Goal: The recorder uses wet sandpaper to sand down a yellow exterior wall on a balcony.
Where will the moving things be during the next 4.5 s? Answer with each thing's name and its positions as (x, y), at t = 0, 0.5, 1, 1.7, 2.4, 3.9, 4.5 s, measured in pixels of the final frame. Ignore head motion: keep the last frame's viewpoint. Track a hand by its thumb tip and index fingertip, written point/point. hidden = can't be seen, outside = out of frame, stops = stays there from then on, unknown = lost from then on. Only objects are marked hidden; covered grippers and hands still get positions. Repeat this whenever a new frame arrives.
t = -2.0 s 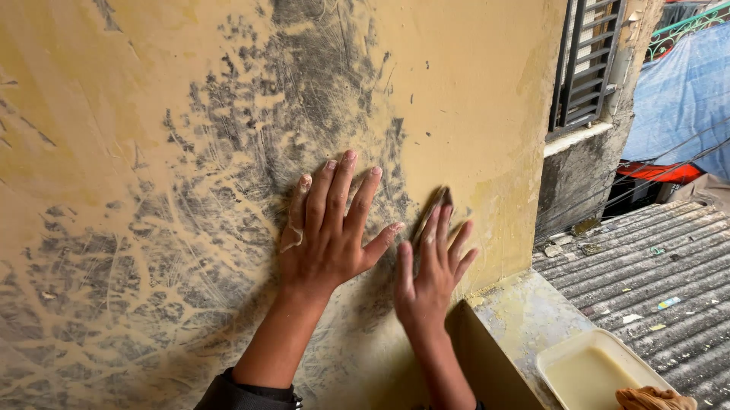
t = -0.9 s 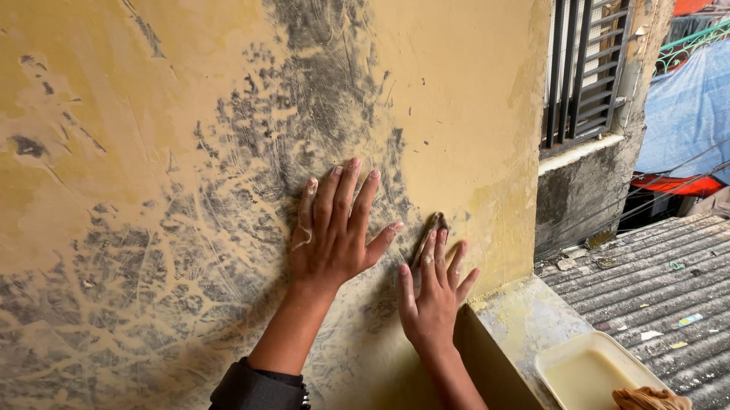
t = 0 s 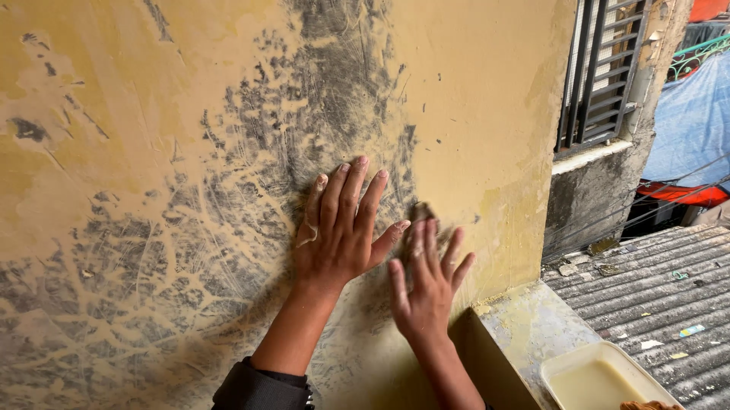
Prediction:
folded piece of sandpaper: (420, 216) (421, 212) (460, 196) (460, 199) (450, 194) (415, 206) (462, 206)
left hand: (403, 221)/(378, 172) (401, 222)/(376, 175) (396, 215)/(375, 173) (391, 214)/(371, 174) (390, 210)/(372, 172) (382, 208)/(373, 176) (383, 210)/(374, 177)
right hand: (422, 249)/(449, 217) (417, 245)/(442, 213) (413, 240)/(430, 211) (413, 242)/(430, 211) (410, 239)/(427, 206) (415, 242)/(436, 207) (425, 243)/(440, 210)

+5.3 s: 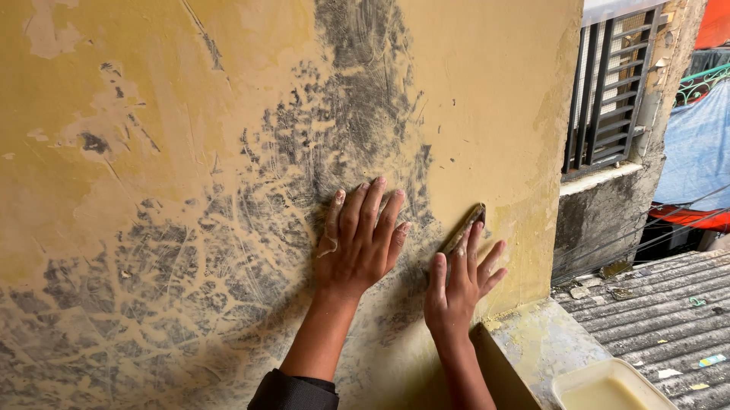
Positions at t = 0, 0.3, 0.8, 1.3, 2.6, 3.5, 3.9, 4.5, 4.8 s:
folded piece of sandpaper: (471, 222) (456, 247) (459, 243) (458, 224) (438, 291) (470, 207) (461, 215) (449, 210) (447, 197)
left hand: (404, 222)/(397, 190) (400, 222)/(394, 190) (400, 220)/(392, 187) (399, 218)/(391, 184) (427, 223)/(405, 179) (413, 216)/(407, 183) (411, 214)/(408, 182) (408, 217)/(404, 189) (408, 219)/(402, 190)
right hand: (440, 258)/(465, 230) (426, 279)/(449, 248) (427, 275)/(453, 246) (429, 260)/(451, 231) (417, 329)/(441, 296) (435, 250)/(464, 213) (430, 258)/(458, 220) (419, 258)/(445, 217) (420, 251)/(444, 210)

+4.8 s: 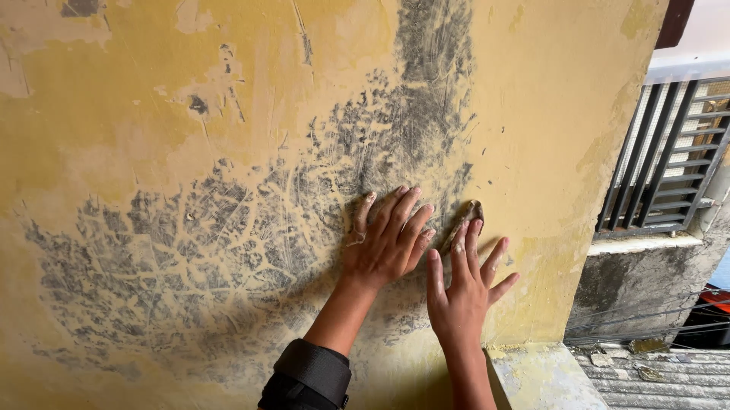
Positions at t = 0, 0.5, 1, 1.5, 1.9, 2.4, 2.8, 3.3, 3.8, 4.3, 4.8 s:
folded piece of sandpaper: (468, 219) (473, 222) (463, 239) (462, 237) (469, 227) (470, 187) (472, 189) (471, 170) (464, 212) (452, 233) (460, 192)
left hand: (428, 230)/(427, 204) (428, 231)/(426, 206) (427, 230)/(424, 206) (430, 236)/(428, 209) (427, 237)/(430, 211) (424, 234)/(428, 206) (427, 234)/(428, 203) (419, 232)/(426, 203) (422, 230)/(427, 200) (425, 229)/(428, 201) (427, 246)/(439, 217)
right hand: (432, 260)/(463, 230) (440, 258)/(469, 230) (435, 275)/(464, 244) (431, 275)/(460, 244) (440, 263)/(467, 232) (440, 236)/(466, 204) (437, 240)/(466, 210) (438, 227)/(463, 195) (435, 248)/(459, 217) (428, 256)/(454, 229) (435, 237)/(456, 206)

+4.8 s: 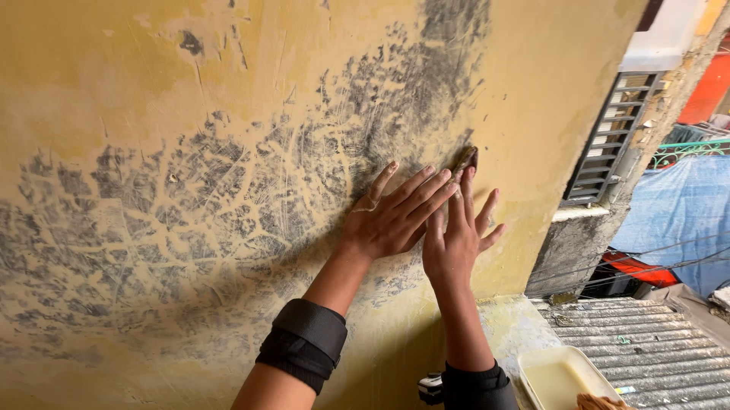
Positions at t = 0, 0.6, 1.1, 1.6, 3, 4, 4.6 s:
folded piece of sandpaper: (465, 162) (452, 159) (442, 182) (472, 175) (498, 69) (502, 64) (527, 55)
left hand: (434, 212)/(451, 184) (409, 192)/(456, 172) (461, 245)/(444, 185) (489, 239)/(472, 175) (485, 197)/(501, 108) (500, 195)/(511, 111) (519, 188)/(524, 93)
right hand: (442, 204)/(458, 175) (459, 206)/(447, 178) (558, 27)/outside (591, 32)/outside (586, 46)/outside (587, 47)/outside (593, 50)/outside

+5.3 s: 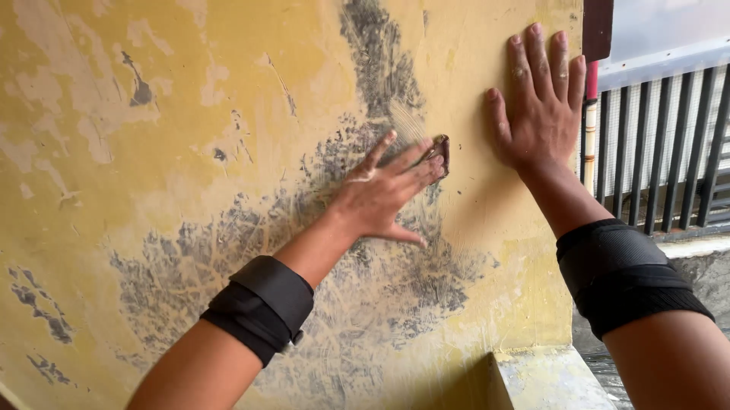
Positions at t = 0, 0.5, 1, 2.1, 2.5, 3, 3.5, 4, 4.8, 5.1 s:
folded piece of sandpaper: (439, 155) (413, 108) (451, 134) (444, 149) (454, 130) (439, 122) (391, 117) (405, 143) (452, 175) (426, 125)
left hand: (431, 212)/(430, 129) (449, 212)/(442, 136) (458, 197)/(445, 118) (455, 197)/(434, 138) (458, 176)/(434, 125) (465, 190)/(445, 127) (455, 205)/(440, 144) (453, 232)/(435, 165) (456, 245)/(448, 164) (456, 230)/(452, 156)

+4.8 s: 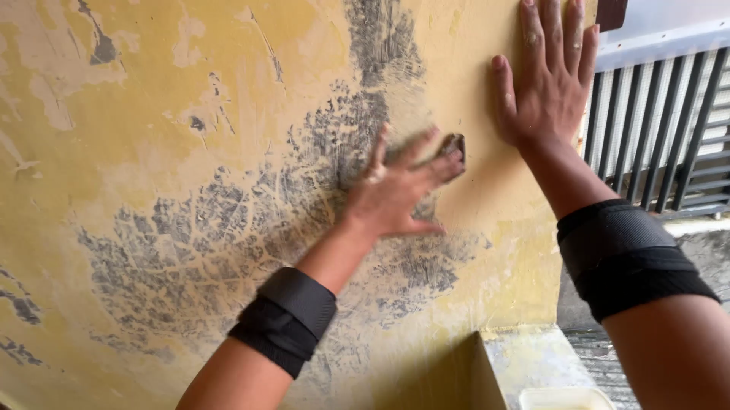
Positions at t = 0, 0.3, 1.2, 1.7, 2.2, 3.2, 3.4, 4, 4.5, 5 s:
folded piece of sandpaper: (452, 151) (424, 94) (381, 224) (339, 273) (303, 316) (457, 46) outside (461, 32) (459, 36) outside
left hand: (455, 227)/(447, 139) (455, 211)/(452, 129) (419, 280)/(389, 227) unknown
right hand: (503, 57)/outside (505, 52)/outside (509, 62)/outside (529, 69)/(560, 5) (527, 63)/(554, 3) (526, 60)/outside (523, 61)/outside (529, 60)/outside stops

